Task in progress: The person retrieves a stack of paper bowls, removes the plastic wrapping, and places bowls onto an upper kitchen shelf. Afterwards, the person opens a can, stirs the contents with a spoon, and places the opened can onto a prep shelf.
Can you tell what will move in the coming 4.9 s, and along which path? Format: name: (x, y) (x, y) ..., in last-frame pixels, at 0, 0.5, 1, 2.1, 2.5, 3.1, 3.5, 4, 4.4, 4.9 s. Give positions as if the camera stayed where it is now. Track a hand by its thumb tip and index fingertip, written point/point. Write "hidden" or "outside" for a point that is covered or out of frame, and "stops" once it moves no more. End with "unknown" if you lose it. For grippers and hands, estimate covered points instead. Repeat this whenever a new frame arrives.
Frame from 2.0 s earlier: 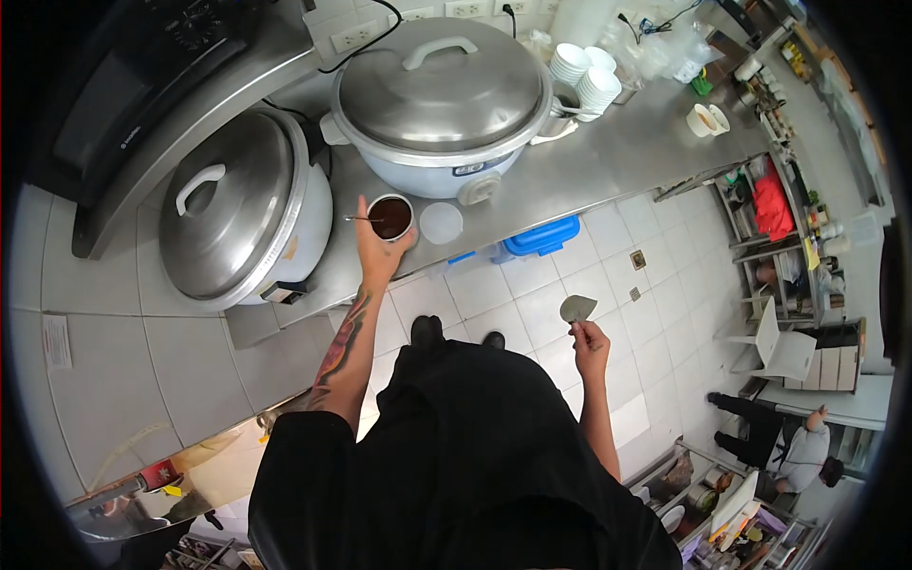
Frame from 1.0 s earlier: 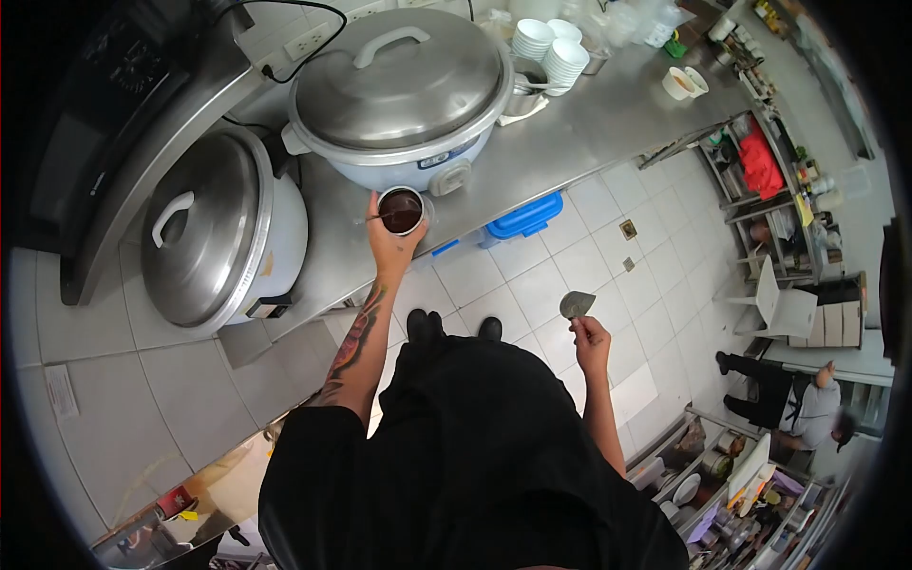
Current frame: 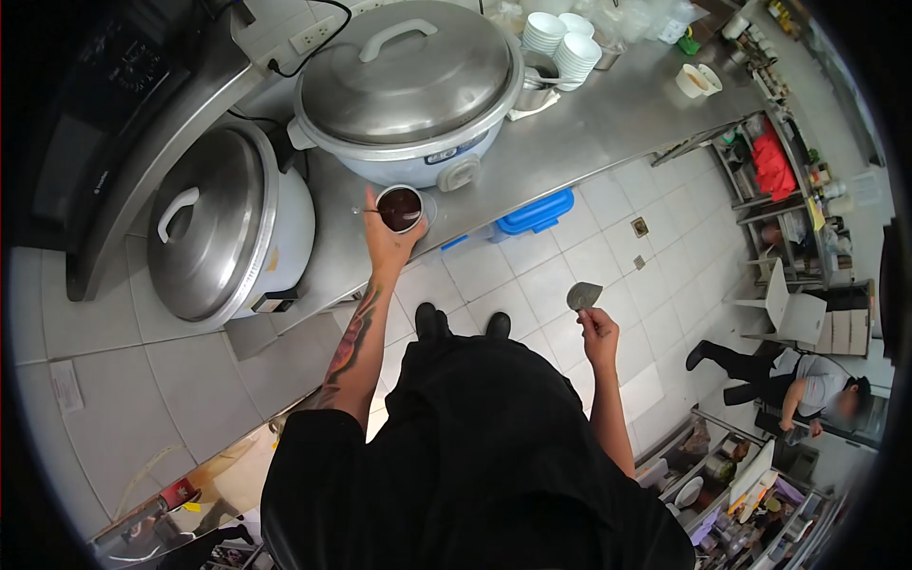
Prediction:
open can of dark sauce: (399, 208) (373, 230) (372, 220) (383, 213) (382, 217) (380, 220) (359, 270) (357, 482) outside outside
metal pull-tab can lid: (583, 296) (588, 284) (581, 283) (575, 282) (574, 282) (573, 283) (520, 263) (422, 320) (323, 504) (280, 541)
metal spoon: (372, 211) (346, 230) (341, 224) (354, 217) (354, 221) (349, 225) (319, 291) (346, 518) outside outside
left hand: (425, 218)/(368, 188) (398, 239)/(339, 207) (398, 229)/(337, 200) (405, 225)/(357, 194) (405, 225)/(362, 198) (401, 230)/(358, 201) (384, 279)/(332, 251) (382, 469)/(336, 480) outside outside

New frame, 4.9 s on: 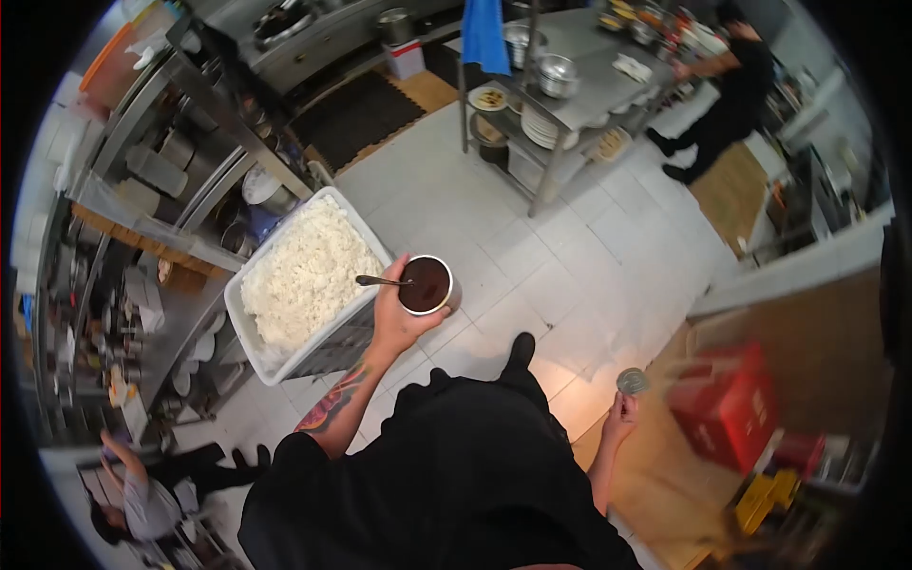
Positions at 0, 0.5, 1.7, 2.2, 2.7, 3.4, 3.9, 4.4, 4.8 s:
open can of dark sauce: (425, 285) (402, 170) (450, 24) (472, 29) stops
metal pull-tab can lid: (631, 382) (550, 154) outside (485, 14) (478, 23) (470, 28) (460, 23) (451, 6) outside
metal spoon: (383, 281) (370, 177) (439, 20) (469, 20) stops
left hand: (446, 307)/(408, 254) (426, 180)/(378, 164) (453, 35)/(449, 17) (467, 37)/(483, 21) (457, 36)/(477, 19) (453, 27)/(464, 31) (451, 16)/(457, 26) (447, 3)/(448, 7) outside
right hand: (616, 390)/(616, 388) (554, 171)/(555, 171) (457, 4)/(456, 2) (473, 18)/(475, 18) (470, 29)/(471, 25) (455, 29)/(458, 28) (449, 23)/(453, 24) (440, 7)/(443, 6) outside

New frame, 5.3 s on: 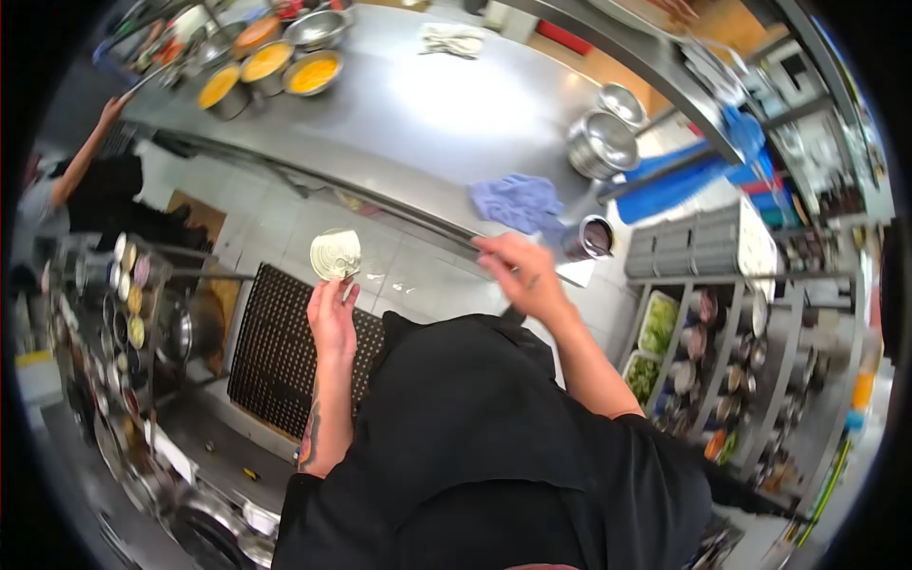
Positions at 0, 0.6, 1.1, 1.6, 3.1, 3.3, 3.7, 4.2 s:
metal pull-tab can lid: (335, 254) (536, 214) (530, 201) (608, 197) (622, 203) stops
left hand: (335, 276)/(338, 268) (525, 224)/(522, 224) (519, 206)/(515, 205) (590, 204)/(587, 202) (607, 207)/(604, 205) stops
right hand: (490, 256)/(485, 240) (588, 257)/(595, 259) (605, 259)/(607, 252) (616, 255)/(614, 254) (615, 257)/(611, 253) (621, 254)/(619, 251) (617, 247)/(616, 247) (600, 246)/(599, 244)

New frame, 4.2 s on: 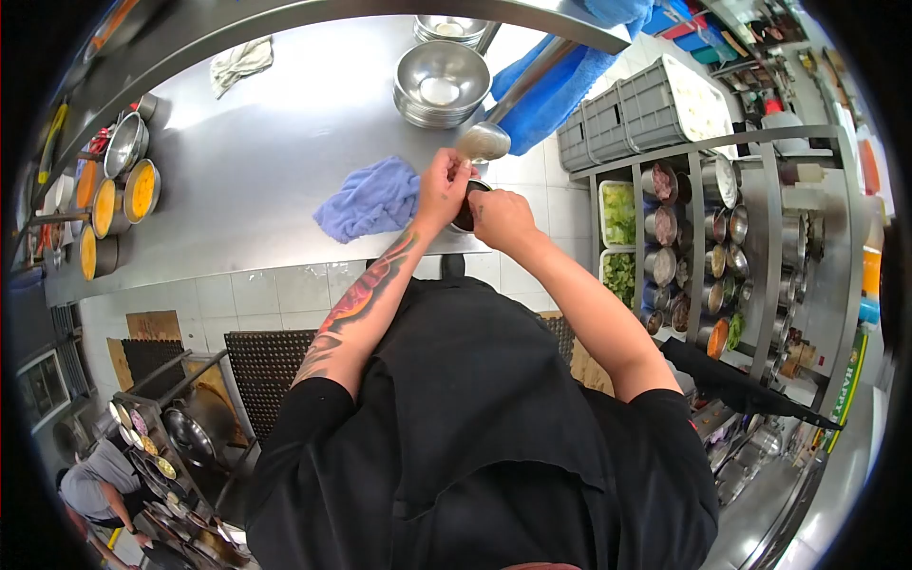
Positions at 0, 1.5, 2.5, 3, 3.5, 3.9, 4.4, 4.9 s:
right hand: (480, 212)/(478, 210) (488, 204)/(487, 201) (490, 211)/(489, 208) (514, 215)/(511, 209) (505, 215)/(504, 207) (497, 218)/(496, 212) (515, 220)/(510, 215) (488, 221)/(485, 218)

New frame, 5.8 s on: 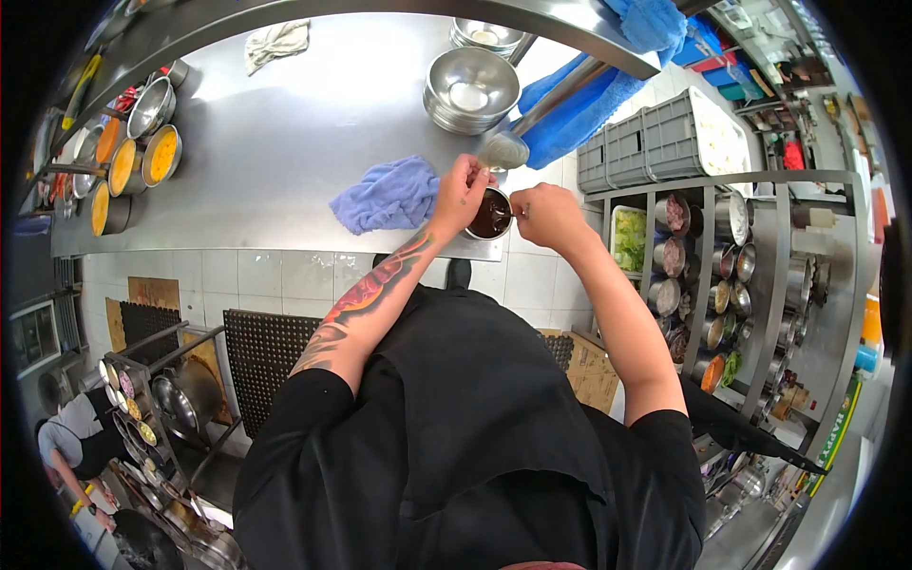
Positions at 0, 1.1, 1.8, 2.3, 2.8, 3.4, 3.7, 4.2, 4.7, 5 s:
right hand: (527, 213)/(523, 212) (519, 221)/(515, 219) (529, 218)/(523, 218) (505, 222)/(503, 222) (523, 223)/(523, 222) (506, 216)/(506, 215) (495, 216)/(495, 216) (530, 224)/(530, 221) (509, 213)/(509, 213) (504, 214)/(504, 213)

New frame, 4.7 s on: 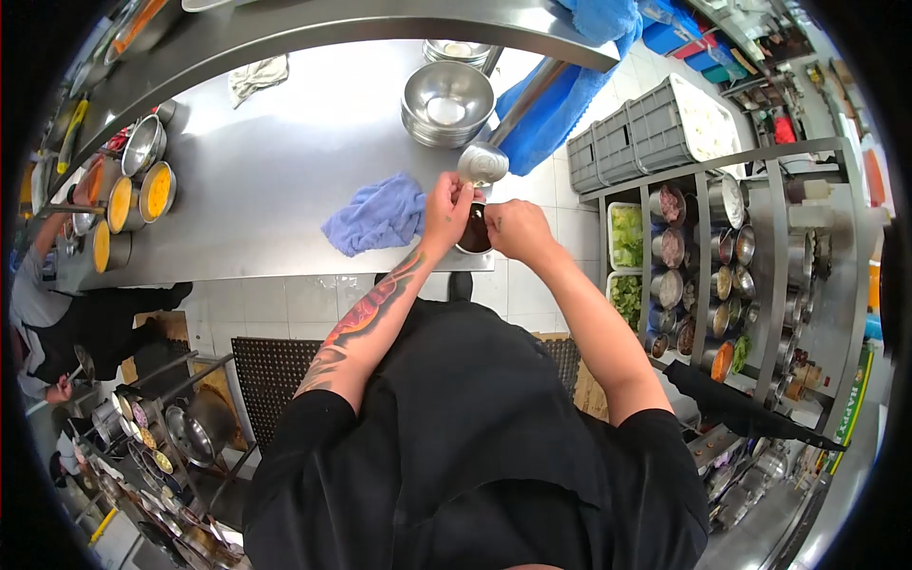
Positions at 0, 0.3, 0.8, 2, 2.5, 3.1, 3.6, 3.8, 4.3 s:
metal spoon: (480, 214) (485, 218) (495, 225) (492, 227) (494, 229) (478, 213) (477, 211) (482, 213) (495, 224)
right hand: (495, 222)/(495, 222) (490, 223)/(490, 222) (518, 226)/(520, 228) (511, 233)/(508, 225) (508, 253)/(511, 245) (495, 221)/(491, 219) (494, 214)/(488, 212) (504, 213)/(497, 212) (525, 228)/(518, 228)

